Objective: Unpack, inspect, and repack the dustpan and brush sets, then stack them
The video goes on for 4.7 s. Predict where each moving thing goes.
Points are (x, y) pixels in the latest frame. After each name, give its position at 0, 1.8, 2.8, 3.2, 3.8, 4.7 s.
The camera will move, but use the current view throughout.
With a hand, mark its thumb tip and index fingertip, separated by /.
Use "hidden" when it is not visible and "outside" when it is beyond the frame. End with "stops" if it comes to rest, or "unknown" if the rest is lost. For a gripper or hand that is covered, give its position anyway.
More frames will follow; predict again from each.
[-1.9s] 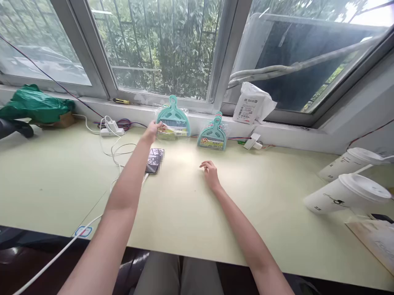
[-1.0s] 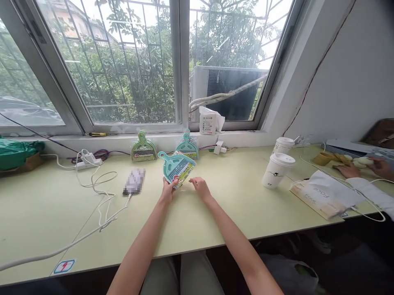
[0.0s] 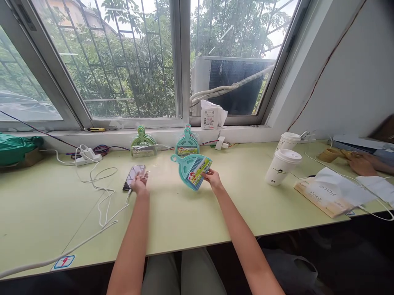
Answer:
teal dustpan: (193, 170) hidden (193, 187) (201, 187) (203, 180) (176, 174)
teal brush with blue bristles: (194, 170) (207, 178) (200, 189) (200, 189) (195, 183) (179, 175)
colorful paper label: (199, 171) (232, 174) (232, 174) (232, 174) (232, 174) (208, 176)
right hand: (200, 173)/(203, 170) (212, 167)/(207, 169) (199, 178)/(200, 178) (194, 183)/(195, 183) (195, 174)/(196, 174) (204, 177)/(203, 174)

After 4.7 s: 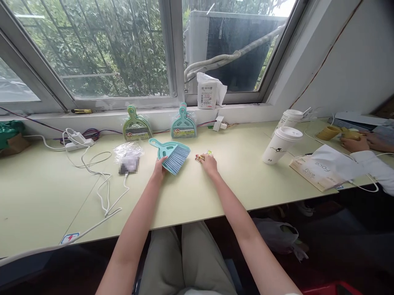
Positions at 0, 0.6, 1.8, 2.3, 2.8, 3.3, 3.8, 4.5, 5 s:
teal dustpan: (171, 156) (177, 154) (188, 148) (192, 152) (189, 156) (184, 153) (181, 154) (185, 148) (184, 146)
teal brush with blue bristles: (174, 157) (177, 154) (188, 148) (192, 152) (189, 156) (184, 153) (182, 154) (186, 148) (185, 146)
colorful paper label: (204, 157) (181, 158) (192, 152) (197, 155) (193, 158) (188, 157) (186, 157) (189, 152) (187, 153)
clear plastic bag: (129, 152) (129, 152) (143, 150) (167, 152) (156, 153) (157, 138) (160, 139) (170, 138) (171, 133)
left hand: (168, 156)/(167, 153) (176, 160)/(173, 152) (166, 154)/(169, 154) (165, 159)/(166, 154) (155, 156)/(156, 156) (170, 152)/(168, 146) (163, 151)/(158, 145) (176, 153)/(175, 146) (177, 154)/(175, 145)
right hand: (200, 158)/(199, 155) (180, 162)/(181, 152) (193, 152)/(197, 149) (197, 154)/(200, 150) (194, 158)/(197, 153) (188, 158)/(191, 156) (187, 157)/(190, 155) (191, 154)/(192, 151) (190, 154)/(192, 148)

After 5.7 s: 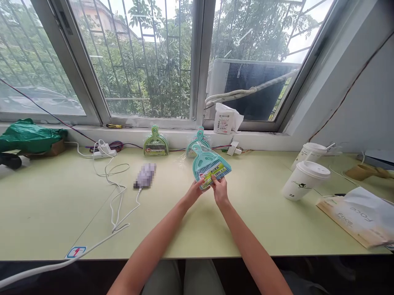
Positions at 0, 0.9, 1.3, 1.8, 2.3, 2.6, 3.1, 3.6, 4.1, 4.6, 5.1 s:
teal dustpan: (210, 166) (204, 169) (208, 166) (210, 168) (205, 165) (208, 165) (197, 168) (199, 172) (206, 166) (202, 153) (199, 148)
teal brush with blue bristles: (210, 166) (204, 168) (208, 166) (210, 169) (205, 165) (208, 165) (197, 167) (199, 171) (206, 167) (202, 155) (199, 149)
colorful paper label: (212, 174) (208, 175) (207, 178) (209, 179) (207, 174) (211, 173) (199, 174) (200, 178) (206, 174) (202, 162) (198, 155)
clear plastic bag: (198, 152) (198, 148) (201, 150) (203, 153) (204, 157) (206, 158) (198, 172) (199, 174) (206, 167) (202, 154) (199, 149)
left hand: (204, 177)/(207, 174) (196, 173)/(198, 171) (204, 178)/(203, 171) (206, 182)/(200, 171) (203, 180)/(197, 169) (201, 179)/(201, 170) (191, 176)/(188, 168) (192, 180)/(192, 175) (197, 183)/(188, 165) (189, 163)/(190, 163) (187, 155)/(185, 150)
right hand: (211, 174)/(214, 171) (209, 175)/(210, 172) (210, 175)/(211, 172) (219, 172)/(218, 172) (211, 175)/(213, 170) (212, 175)/(215, 170) (215, 179)/(216, 176) (214, 175)/(211, 175) (216, 175)/(220, 170) (212, 162)/(214, 160) (209, 155)/(213, 147)

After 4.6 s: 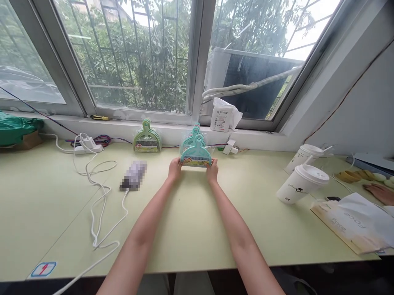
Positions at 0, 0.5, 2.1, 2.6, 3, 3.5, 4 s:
colorful paper label: (196, 161) (193, 153) stops
green dustpan: (147, 140) (147, 140) hidden (154, 133) (186, 173) (187, 171) (187, 176)
green brush with gray bristles: (147, 142) (147, 142) hidden (155, 133) (186, 173) (187, 172) (188, 176)
colorful paper label: (147, 148) (147, 148) hidden (157, 140) (188, 182) (192, 180) (192, 181)
clear plastic bag: (147, 140) (147, 140) hidden (154, 133) (186, 175) (187, 175) (185, 182)
left hand: (183, 162)/(184, 163) (181, 153)/(179, 148) unknown
right hand: (207, 162)/(209, 160) (204, 153)/(209, 146) (173, 182)/(165, 179) (178, 179)/(172, 175) (193, 182)/(189, 183) (195, 180)/(199, 179) (197, 181)/(199, 176)

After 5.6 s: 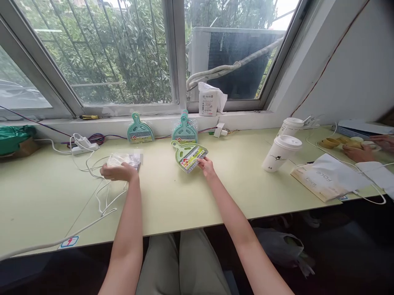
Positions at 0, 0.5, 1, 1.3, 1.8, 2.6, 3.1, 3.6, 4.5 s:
green dustpan: (190, 156) (183, 155) (170, 158) (181, 159) (184, 162) (173, 167) (177, 168) (197, 168) (196, 172)
green brush with gray bristles: (191, 156) (184, 155) (172, 159) (181, 162) (188, 165) (207, 170) (208, 171) (195, 170) (190, 176)
colorful paper label: (194, 159) (187, 160) (212, 153) (229, 156) stops
left hand: (123, 166)/(109, 163) (176, 159)/(176, 157) (158, 158)/(161, 157) (172, 159)/(173, 156) (179, 162)/(184, 157) (155, 158)/(157, 163) (162, 166)/(162, 170) (180, 171)/(182, 167) (179, 165)/(178, 156)
right hand: (197, 159)/(199, 156) (190, 161)/(192, 157) (212, 154)/(211, 156) (192, 157)/(191, 155) (195, 156)/(193, 159) (206, 160)/(208, 160) (204, 162)/(207, 162) (189, 166)/(189, 166) (187, 166)/(189, 166)

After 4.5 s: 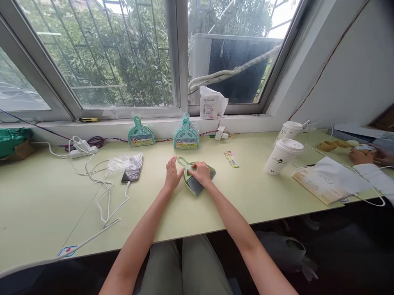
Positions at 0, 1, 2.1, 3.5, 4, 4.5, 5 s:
green dustpan: (199, 175) (170, 161) (182, 164) (191, 152) (189, 164) (185, 170) (182, 166)
green brush with gray bristles: (193, 179) (172, 161) (182, 164) (192, 152) (190, 164) (185, 170) (182, 166)
colorful paper label: (231, 159) (194, 171) (185, 170) (195, 157) (193, 165) (188, 170) (184, 169)
clear plastic bag: (124, 164) (124, 164) (124, 164) (164, 160) (154, 165) (154, 164) (162, 156)
left hand: (182, 168)/(181, 159) (162, 164)/(161, 160) (181, 170)/(177, 162) (163, 164)/(171, 164) (168, 169)/(166, 163) (159, 172)/(165, 166) (170, 167)/(172, 161)
right hand: (190, 170)/(192, 169) (194, 169)/(195, 165) (185, 166)/(190, 159) (197, 159)/(198, 157) (196, 165)/(196, 163) (193, 170)/(192, 167) (187, 169)/(188, 167)

